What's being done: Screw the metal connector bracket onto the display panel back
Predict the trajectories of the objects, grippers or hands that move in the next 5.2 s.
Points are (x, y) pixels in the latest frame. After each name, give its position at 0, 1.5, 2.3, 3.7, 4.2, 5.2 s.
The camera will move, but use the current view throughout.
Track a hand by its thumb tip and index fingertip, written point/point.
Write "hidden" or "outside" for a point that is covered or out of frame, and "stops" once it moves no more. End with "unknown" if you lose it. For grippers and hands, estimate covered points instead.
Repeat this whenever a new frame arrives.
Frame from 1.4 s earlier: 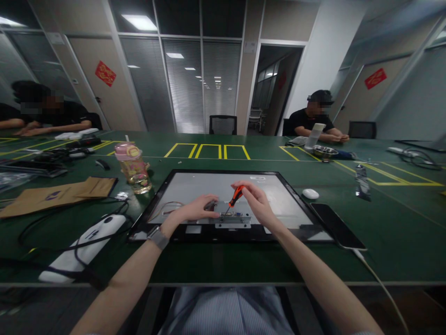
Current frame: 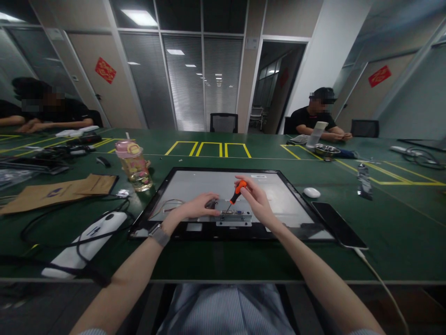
right hand: (242, 189)/(236, 179) (243, 190)/(235, 187) (244, 188)/(238, 182) (243, 189)/(238, 188) (243, 191)/(235, 180) (242, 194)/(237, 183)

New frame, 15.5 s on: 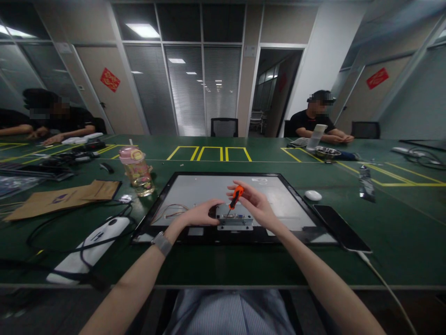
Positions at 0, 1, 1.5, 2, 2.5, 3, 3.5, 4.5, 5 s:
orange and black screwdriver: (236, 198) (249, 197) (249, 199) (249, 198) (250, 196) (249, 196) (251, 198) stops
right hand: (241, 199)/(235, 183) (245, 193)/(246, 183) (249, 187)/(244, 187) (251, 186)/(247, 189) (254, 182)/(247, 183) (255, 183)/(247, 183) (253, 185)/(246, 187) (254, 190)/(250, 185) (258, 186)/(251, 183)

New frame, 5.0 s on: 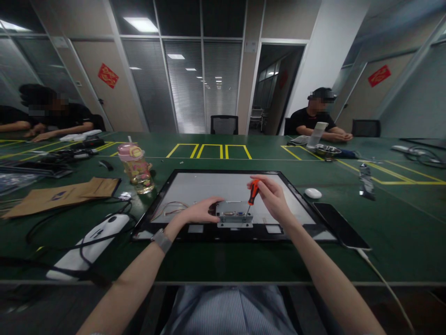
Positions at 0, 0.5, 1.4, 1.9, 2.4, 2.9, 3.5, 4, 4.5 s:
right hand: (258, 183)/(251, 180) (253, 188)/(249, 182) (247, 193)/(245, 182) (249, 193)/(247, 182) (251, 195)/(248, 182) (249, 194)/(248, 179) stops

